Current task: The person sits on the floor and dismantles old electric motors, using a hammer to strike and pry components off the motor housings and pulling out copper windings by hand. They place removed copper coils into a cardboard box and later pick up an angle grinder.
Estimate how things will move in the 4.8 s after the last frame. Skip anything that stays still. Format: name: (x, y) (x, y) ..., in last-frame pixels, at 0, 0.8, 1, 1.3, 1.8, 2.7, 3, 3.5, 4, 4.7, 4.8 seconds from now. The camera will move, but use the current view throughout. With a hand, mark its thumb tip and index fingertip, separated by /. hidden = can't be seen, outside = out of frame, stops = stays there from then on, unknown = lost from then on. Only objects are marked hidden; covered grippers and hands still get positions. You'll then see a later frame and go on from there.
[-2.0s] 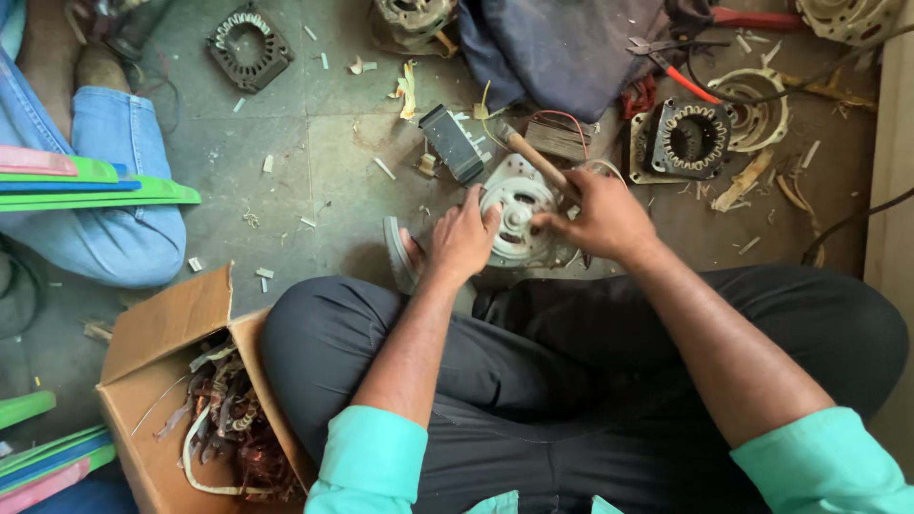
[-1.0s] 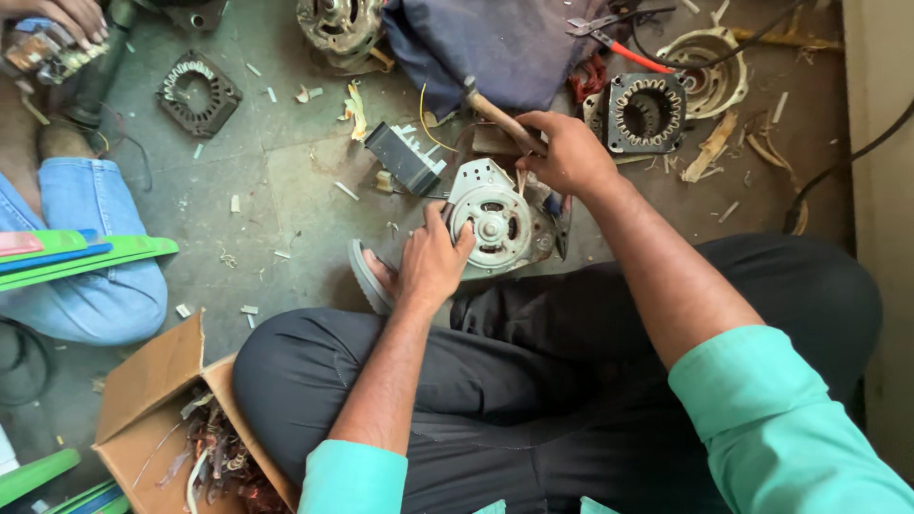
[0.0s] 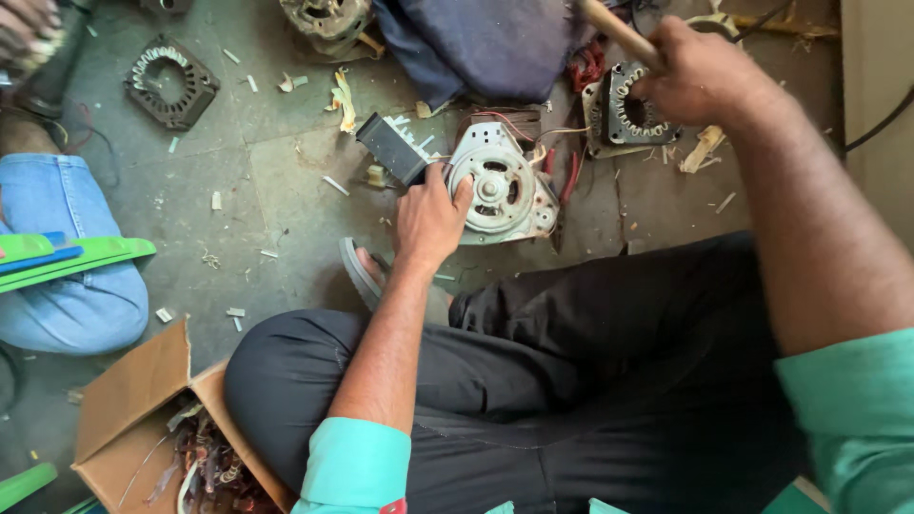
wooden-handled hammer: (628, 40) (597, 97) (595, 109) (618, 94) (671, 80) (656, 52) (574, 122) (567, 134) (566, 135) (568, 130) (581, 123)
white motor with mounting plate: (494, 187) (529, 174) (534, 178) (537, 178) (537, 179) (544, 177) (537, 174) (544, 176) stops
thin metal screwdriver: hidden (477, 253) (481, 254) (480, 256) (476, 255) (475, 242) (471, 241) (448, 226) (458, 199) (481, 201) (487, 184)
left hand: (469, 177)/(444, 164) (502, 181)/(471, 175) (509, 186)/(473, 174) (516, 190)/(480, 174) (523, 195)/(488, 175) (514, 176)/(482, 173) (493, 170)/(486, 179) (415, 176)/(431, 178) (455, 183)/(453, 172) (471, 200)/(498, 175) (481, 179)/(506, 158)
right hand: (639, 88)/(659, 46) (601, 154)/(613, 89) (603, 149)/(603, 101) (619, 133)/(625, 91) (602, 123)/(646, 86) (644, 91)/(657, 61) (549, 196)/(585, 124) (552, 206)/(575, 142) (552, 206)/(577, 145) (565, 196)/(579, 121) (573, 185)/(590, 113)

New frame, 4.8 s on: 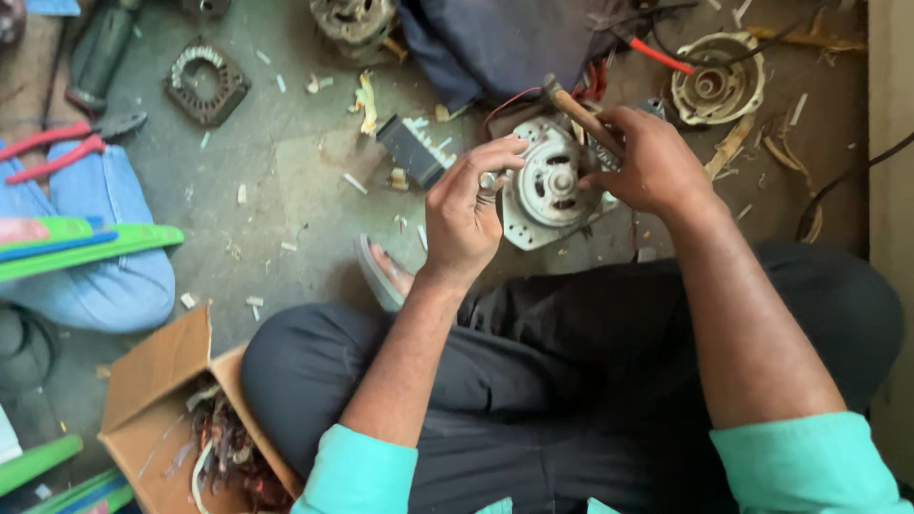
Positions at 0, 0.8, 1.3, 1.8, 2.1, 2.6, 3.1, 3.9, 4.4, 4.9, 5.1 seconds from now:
wooden-handled hammer: (593, 126) (756, 5) (760, 9) (719, 146) (720, 198) (710, 159) (632, 172) (824, 322) (834, 143) (623, 173) (625, 176)
thin metal screwdriver: (496, 181) (543, 147) (571, 127) (562, 104) (546, 116) (545, 115) (540, 119) (553, 120) (548, 122) (553, 134) (552, 132)
left hand: (491, 176)/(515, 157) (528, 124)/(554, 99) (555, 126)/(577, 105) (541, 110)/(571, 85) (521, 122)/(553, 97) (526, 124)/(546, 106) (538, 124)/(545, 101) (544, 130)/(552, 102) (554, 134)/(549, 107) (566, 140)/(554, 116) (543, 136)/(543, 116)
right hand: (583, 186)/(602, 116) (703, 50)/(745, 2) (707, 56)/outside (723, 206)/(723, 130) (726, 266)/(729, 212) (707, 249)/(728, 161) (666, 266)/(665, 179) (721, 282)/(758, 189) (747, 250)/(784, 171) (645, 258)/(649, 177) (648, 261)/(655, 182)

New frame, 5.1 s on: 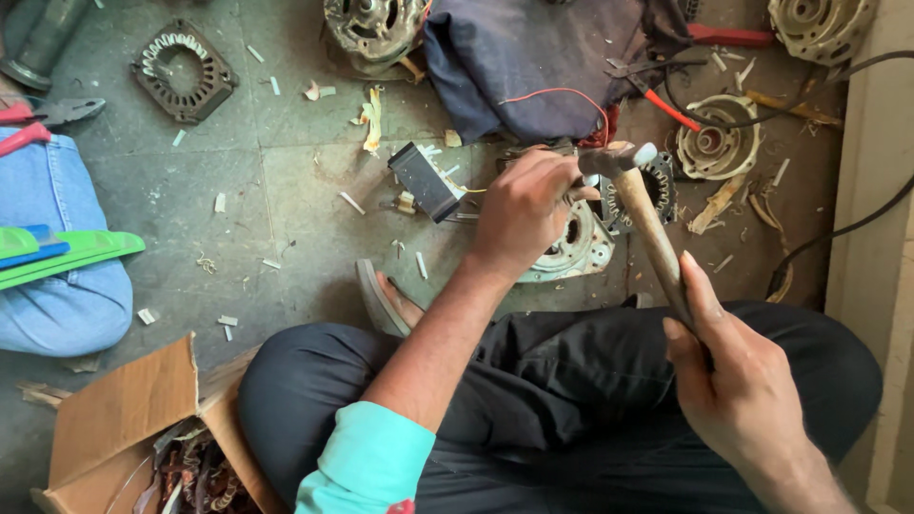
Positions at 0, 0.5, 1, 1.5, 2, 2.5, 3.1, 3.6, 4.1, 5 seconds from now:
wooden-handled hammer: (657, 246) (807, 291) hidden hidden hidden hidden hidden (857, 256) (789, 217) (634, 264)
thin metal screwdriver: (581, 187) (587, 181) (598, 179) (599, 178) (597, 173) (603, 180) (605, 187) (585, 184) (566, 151) (575, 322)
left hand: (570, 189)/(576, 172) (562, 185)/(588, 168) (580, 184)/(593, 169) (577, 181)/(592, 167) (577, 180)/(592, 164) (593, 187)/(594, 171) (586, 196)/(599, 178) (603, 194)/(599, 167) (568, 139)/(548, 129) (554, 321)/(561, 316)
right hand: (672, 331)/(691, 260) (759, 375)/(811, 307) (801, 396)/(897, 331) (776, 386)/(865, 327) (760, 371)/(836, 309) (711, 367)/(765, 303) (885, 419)/outside (782, 334)/(827, 272) (742, 294)/(757, 249) (634, 344)/(630, 305)

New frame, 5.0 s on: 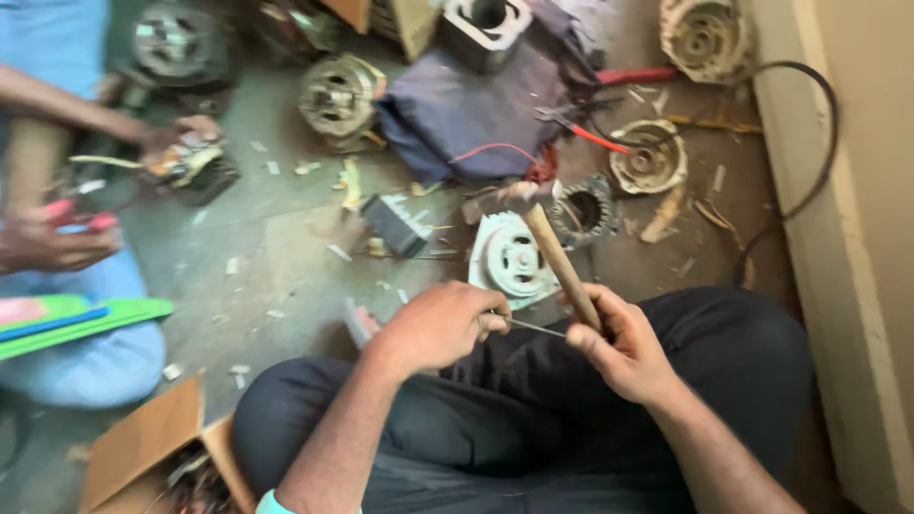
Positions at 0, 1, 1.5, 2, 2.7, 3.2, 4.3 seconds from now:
wooden-handled hammer: (558, 264) (445, 333) (483, 273) (712, 195) (627, 198) (661, 243) (633, 220)
thin metal screwdriver: (514, 321) (393, 291) (424, 284) (474, 285) (473, 288) stops
left hand: (493, 322)/(503, 319) (402, 292)/(422, 285) (434, 285)/(457, 269) (463, 304)/(460, 297) (461, 302)/(460, 302) (461, 315)/(460, 319) (461, 313)/(455, 323)
right hand: (569, 334)/(565, 302) (492, 395)/(476, 335) (531, 343)/(520, 333) (686, 285)/(681, 291) (664, 229)/(692, 231) (645, 247)/(640, 218) (645, 249)/(657, 241)

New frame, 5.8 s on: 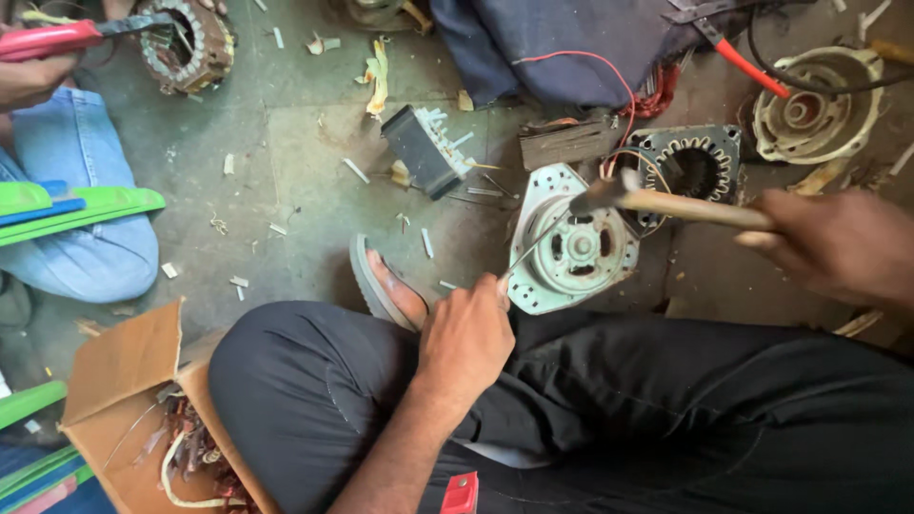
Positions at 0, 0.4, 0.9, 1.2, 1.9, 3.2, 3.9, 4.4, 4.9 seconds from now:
wooden-handled hammer: (697, 210) (727, 201) (784, 166) (835, 169) (765, 209) (766, 228) (775, 149) (663, 227) (797, 198)
thin metal screwdriver: (521, 257) (524, 266) (526, 272) (510, 270) (503, 255) (499, 259) (498, 259) (499, 263) (510, 275)
left hand: (505, 295)/(493, 299) (510, 282)/(510, 303) (511, 289)/(506, 280) (492, 294)/(486, 277) (481, 276)/(477, 262) (475, 286)/(474, 264) (475, 286)/(473, 263) (476, 288)/(475, 267) (495, 305)/(488, 278)
right hand: (750, 251)/(775, 232) (775, 234)/(772, 215) (790, 217)/(814, 211) (838, 269)/(848, 265) (781, 246)/(779, 228) (734, 249)/(731, 225) (771, 206)/(766, 202) (714, 251)/(738, 241) (806, 348)/(818, 282)

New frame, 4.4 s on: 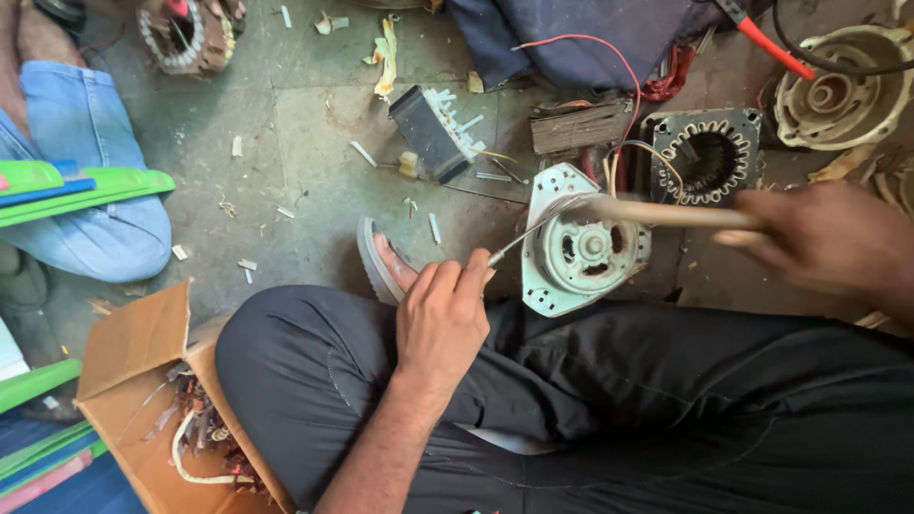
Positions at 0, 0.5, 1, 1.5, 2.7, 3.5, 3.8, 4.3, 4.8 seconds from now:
wooden-handled hammer: (678, 214) (823, 184) (671, 314) (819, 403) (831, 426) (805, 376) (723, 315) outside (643, 98)
thin metal screwdriver: (508, 248) (520, 260) (529, 257) (531, 251) (531, 256) (533, 253) (526, 255) (455, 252) (565, 212)
left hand: (485, 273)/(484, 252) (504, 291)/(497, 263) (514, 284)/(507, 257) (509, 283)/(506, 255) (505, 293)/(505, 260) (505, 291)/(506, 257) (506, 283)/(505, 254) (456, 256)/(464, 239) (592, 229)/(589, 192)
right hand: (732, 239)/(756, 229) (826, 340)/(842, 272) (646, 411)/(685, 360) (687, 446)/(769, 434) (694, 474)/(787, 463) (673, 396)/(666, 378) (672, 405)/(723, 346) (839, 391)/(908, 285) (572, 225)/(615, 179)

